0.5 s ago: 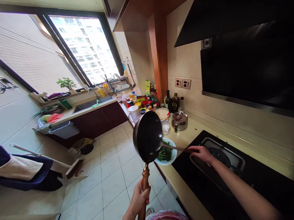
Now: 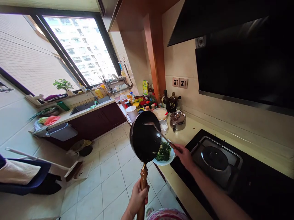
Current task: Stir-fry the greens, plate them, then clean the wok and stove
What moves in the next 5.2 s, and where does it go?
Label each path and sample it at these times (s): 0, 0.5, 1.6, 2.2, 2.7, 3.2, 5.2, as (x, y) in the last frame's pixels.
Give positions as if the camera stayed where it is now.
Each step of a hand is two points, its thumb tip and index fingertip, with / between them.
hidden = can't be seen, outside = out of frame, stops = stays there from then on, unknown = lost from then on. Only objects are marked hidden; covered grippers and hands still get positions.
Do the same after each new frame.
black wok with wooden handle: (146, 136) (144, 135) (145, 136) (141, 139) (128, 142) (113, 148) hidden
metal spatula with wooden handle: (164, 137) (173, 150) (171, 151) (176, 155) (175, 161) (132, 149) (133, 155)
left hand: (150, 186)/(146, 186) (146, 185)/(143, 185) (148, 185)/(146, 179) (147, 187)/(144, 184) (134, 192)/(132, 193) (110, 196)/(112, 198) unknown
right hand: (174, 150)/(172, 146) (194, 154)/(189, 150) (196, 157)/(190, 153) (203, 166)/(197, 162) (206, 179)/(203, 174) (163, 171)/(165, 167) (149, 193)/(156, 203)

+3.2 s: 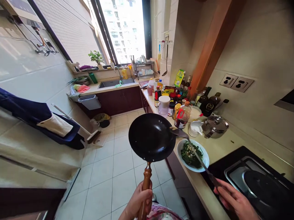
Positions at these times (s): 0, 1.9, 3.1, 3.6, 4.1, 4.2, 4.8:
black wok with wooden handle: (152, 137) hidden (106, 99) (100, 82) (96, 72) (99, 73) (108, 78)
metal spatula with wooden handle: (195, 153) (185, 156) hidden hidden (102, 66) (102, 66) (107, 70)
right hand: (218, 188)/(213, 180) (193, 203)/(198, 214) unknown

